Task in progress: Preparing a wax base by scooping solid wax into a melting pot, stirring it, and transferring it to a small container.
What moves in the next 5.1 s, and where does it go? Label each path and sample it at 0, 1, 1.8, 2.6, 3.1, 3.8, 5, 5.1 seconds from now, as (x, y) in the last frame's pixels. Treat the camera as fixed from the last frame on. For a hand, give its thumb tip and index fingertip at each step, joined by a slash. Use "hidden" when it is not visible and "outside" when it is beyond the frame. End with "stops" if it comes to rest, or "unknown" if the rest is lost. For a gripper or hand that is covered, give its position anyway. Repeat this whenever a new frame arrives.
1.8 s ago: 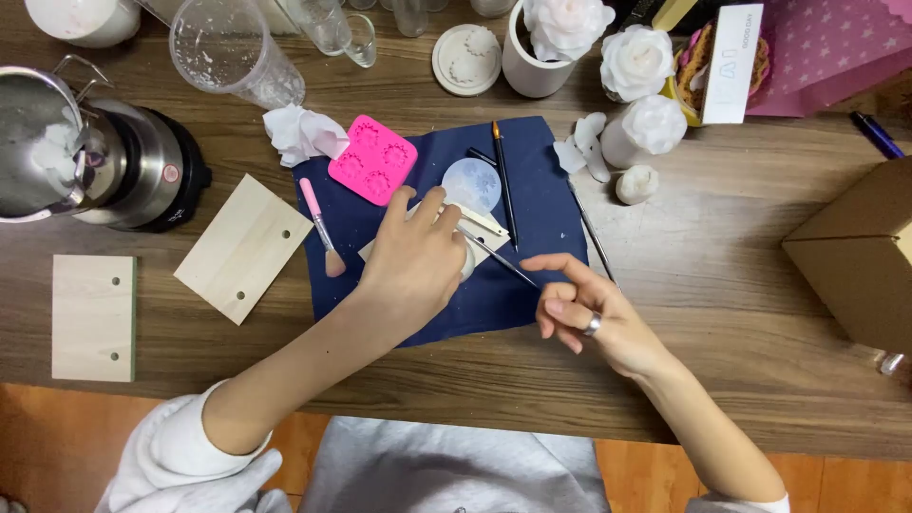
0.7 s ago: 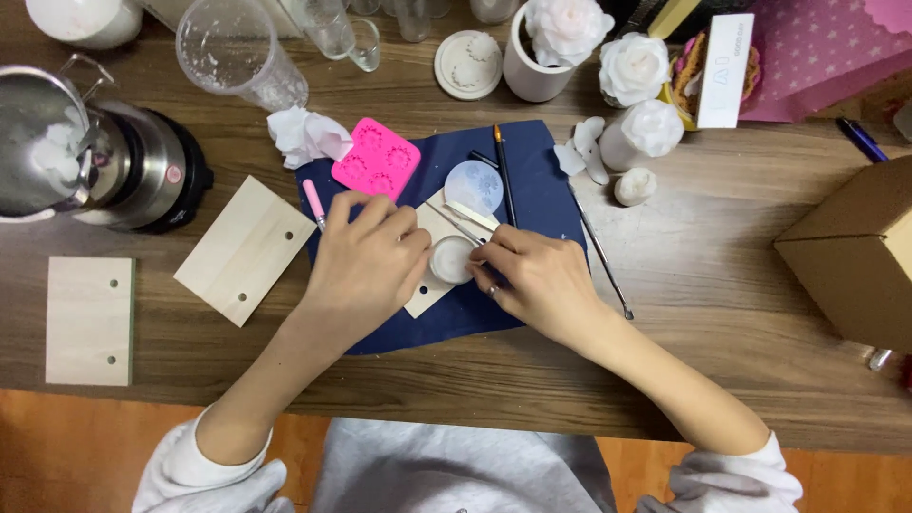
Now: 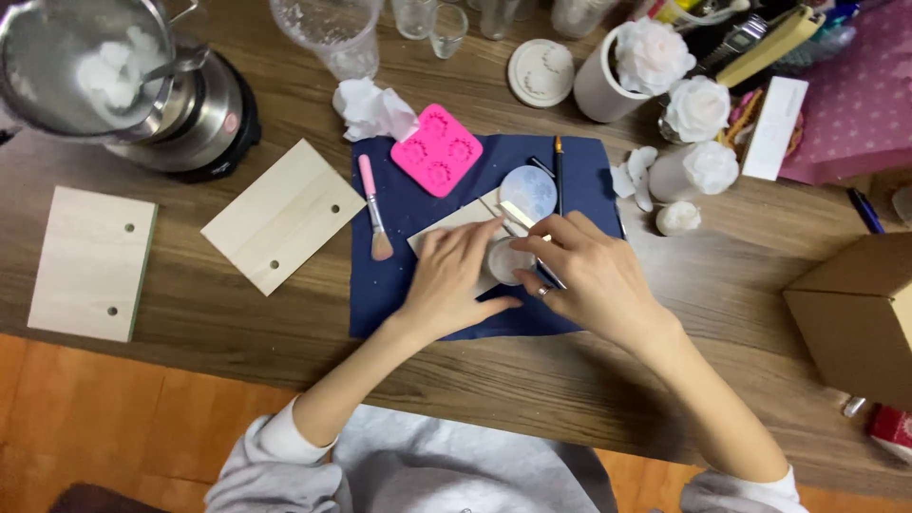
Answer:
thin metal sculpting tool: (524, 248) (568, 256) stops
small glass jar of white wax: (509, 261) (487, 267) (458, 247) (449, 246) (453, 249) (451, 251) (444, 242) (446, 241)
left hand: (512, 304)/(502, 218) (487, 306)/(485, 243) (489, 260)/(448, 240) (485, 254)/(444, 245) (492, 260)/(446, 247) (495, 256)/(449, 244) (483, 239)/(432, 241) (486, 236)/(435, 238)
right hand: (522, 271)/(523, 251) (496, 237)/(470, 246) (501, 247)/(471, 253) (486, 254)/(459, 251) (494, 250)/(468, 255) (492, 268)/(460, 250) (480, 267)/(445, 237) (483, 266)/(449, 234)

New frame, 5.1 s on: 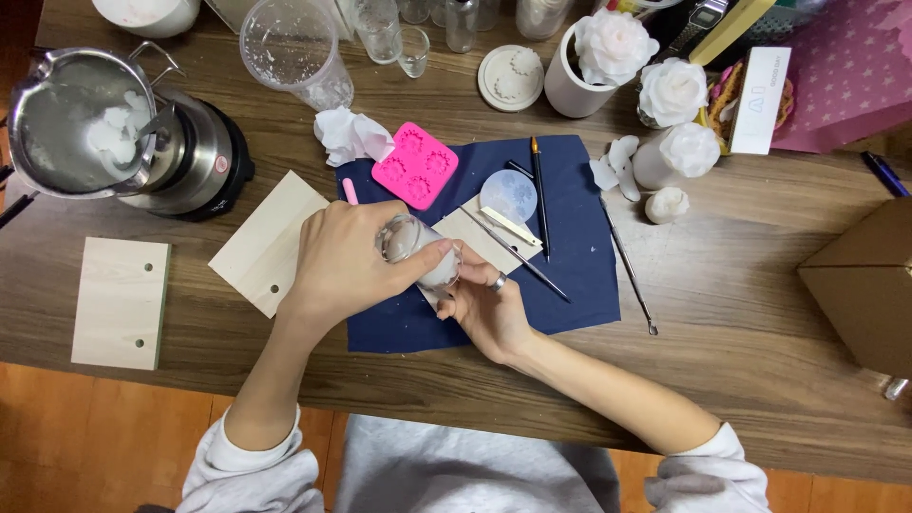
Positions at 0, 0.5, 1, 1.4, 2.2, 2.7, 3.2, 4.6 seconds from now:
small white wax flower: hidden hidden hidden hidden hidden (479, 276) (549, 262) (534, 276)
left hand: (443, 242)/(398, 248) (450, 238)/(397, 248) (450, 232)/(399, 248) (455, 230)/(403, 247) (449, 229)/(396, 249) (434, 227)/(405, 236) (457, 291)/(442, 233) (528, 303)/(517, 267)
right hand: (463, 270)/(431, 243) (457, 268)/(425, 245) (454, 273)/(454, 251) (458, 272)/(441, 247) (451, 274)/(441, 249) (485, 256)/(452, 246) (568, 226)/(506, 224) (573, 228)/(491, 220)

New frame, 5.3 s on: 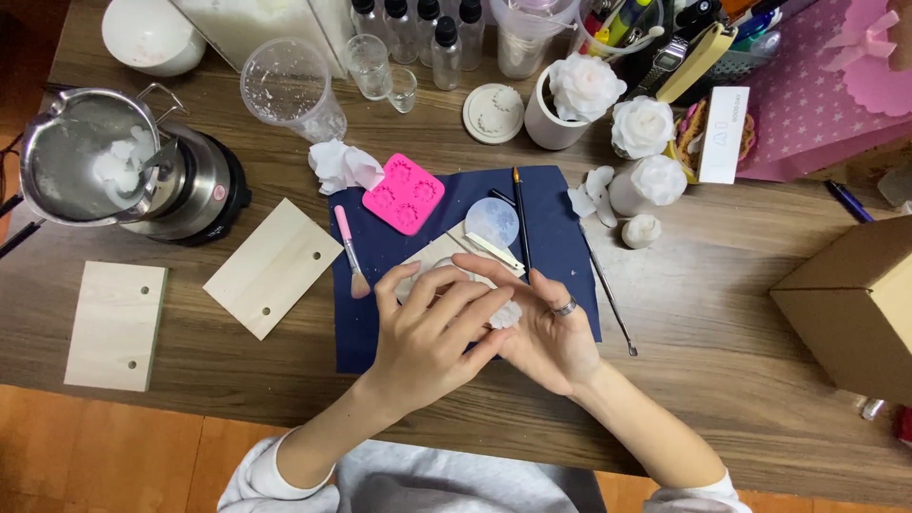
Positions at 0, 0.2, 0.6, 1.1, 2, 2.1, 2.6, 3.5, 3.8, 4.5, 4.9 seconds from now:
small glass jar of white wax: (445, 266) (445, 266) (445, 266) (445, 266) (445, 266) (443, 275) (470, 266) (454, 283) stops
small white wax flower: (503, 313) (487, 321) (429, 300) (418, 205) stops
small white wax flower: (406, 286) (406, 286) (406, 286) (406, 286) (406, 286) (406, 286) (407, 262) (379, 205) stops
left hand: (504, 318)/(509, 292) (498, 324)/(501, 298) (444, 314)/(437, 282) (429, 216)/(419, 196) (418, 269)/(417, 233) (422, 289)/(424, 248) (418, 276)/(415, 249) (390, 224)/(372, 193) (330, 238)/(316, 219) outside/(28, 203) (9, 234)/(22, 209)
right hand: (539, 271)/(461, 256) (515, 280)/(452, 273) (496, 301)/(431, 281) (606, 233)/(550, 193) (454, 310)/(459, 236) (448, 303)/(453, 233) (468, 288)/(478, 218) (452, 307)/(451, 244) (510, 271)/(511, 223) (220, 202)/(199, 136) (127, 143)/(136, 134)

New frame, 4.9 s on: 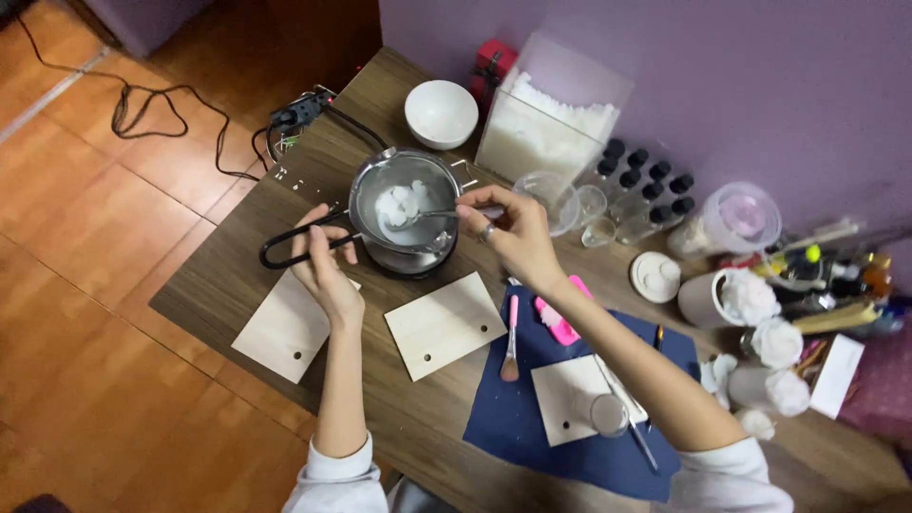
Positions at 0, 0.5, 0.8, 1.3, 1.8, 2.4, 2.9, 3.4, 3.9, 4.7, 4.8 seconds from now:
metal spoon: (449, 215) (443, 215) (440, 223) (430, 209) (442, 213) (454, 213) (454, 208) (460, 206) (462, 196) (443, 224) (443, 225)
left hand: (312, 227)/(322, 210) (328, 238)/(336, 221) (330, 240)/(334, 223) (326, 240)/(333, 223) (333, 237)/(338, 224) (410, 218)/(398, 178) (397, 219)/(392, 183) (395, 209)/(393, 182) (394, 190)/(390, 160) (354, 217)/(313, 176) (365, 232)/(323, 187)
right hand: (454, 211)/(456, 204) (463, 210)/(453, 201) (448, 231)/(442, 227) (437, 227)/(437, 223) (457, 239)/(454, 229) (471, 238)/(465, 225) (479, 230)/(469, 219) (487, 227)/(475, 213) (501, 209)/(486, 200) (460, 255)/(455, 242) (459, 255)/(453, 240)

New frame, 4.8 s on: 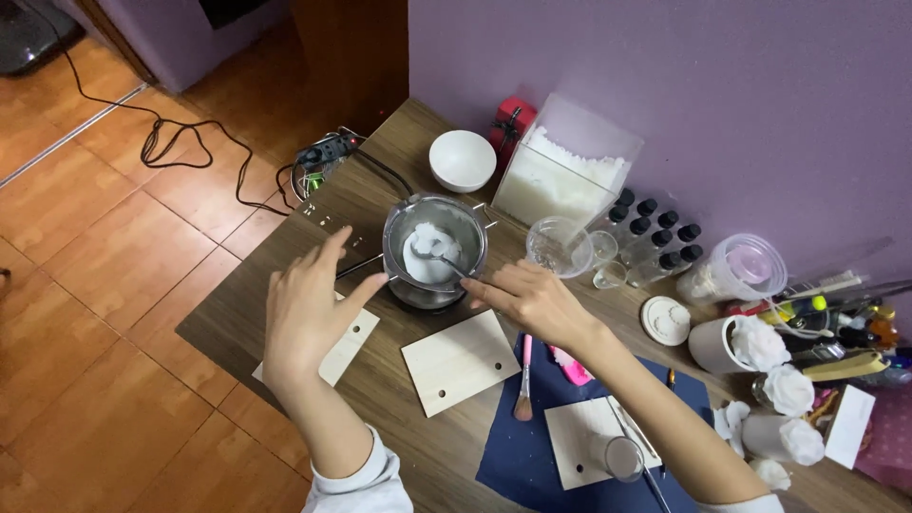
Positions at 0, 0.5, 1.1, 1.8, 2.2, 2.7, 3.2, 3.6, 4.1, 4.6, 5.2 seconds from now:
left hand: (386, 275)/(348, 230) (382, 295)/(358, 244) (370, 295)/(359, 269) (368, 295)/(361, 267) stops
right hand: (473, 300)/(468, 284) (472, 299)/(465, 287) (469, 300)/(465, 291) (464, 303)/(462, 293) (467, 303)/(472, 297) (468, 306)/(483, 305) (462, 303)/(473, 307) (466, 295)/(477, 296) (468, 303)/(465, 289) stops

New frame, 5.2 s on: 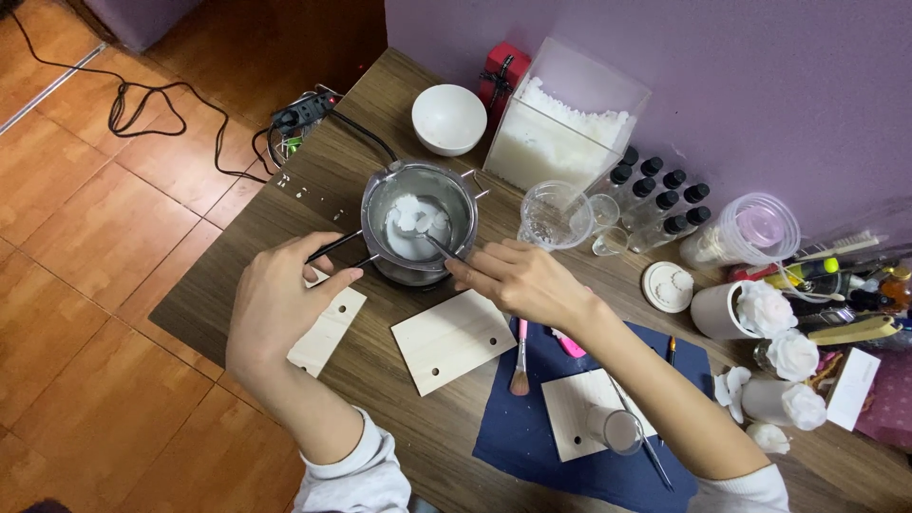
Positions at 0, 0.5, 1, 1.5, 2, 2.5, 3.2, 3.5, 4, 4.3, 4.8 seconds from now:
metal spoon: (445, 251) (448, 253) (447, 252) (453, 232) (456, 233) (461, 228) (465, 222) (468, 220) (485, 217) (481, 216) (474, 216)
left hand: (351, 273)/(342, 239) (355, 272)/(347, 236) (356, 273)/(348, 238) (385, 236)/(390, 224) (405, 234)/(394, 216) (402, 228)/(383, 211) (411, 226)/(398, 220) (411, 225)/(398, 214) (416, 221)/(404, 212) (413, 218)/(399, 211) (431, 234)/(399, 199)
right hand: (460, 281)/(456, 269) (461, 282)/(455, 268) (459, 282)/(459, 268) (475, 258)/(470, 247) (480, 263)/(473, 251) (491, 256)/(481, 244) (510, 225)/(496, 223) (516, 218)/(501, 220) (528, 206)/(509, 209) (528, 204)/(508, 208) (517, 223)/(503, 219)

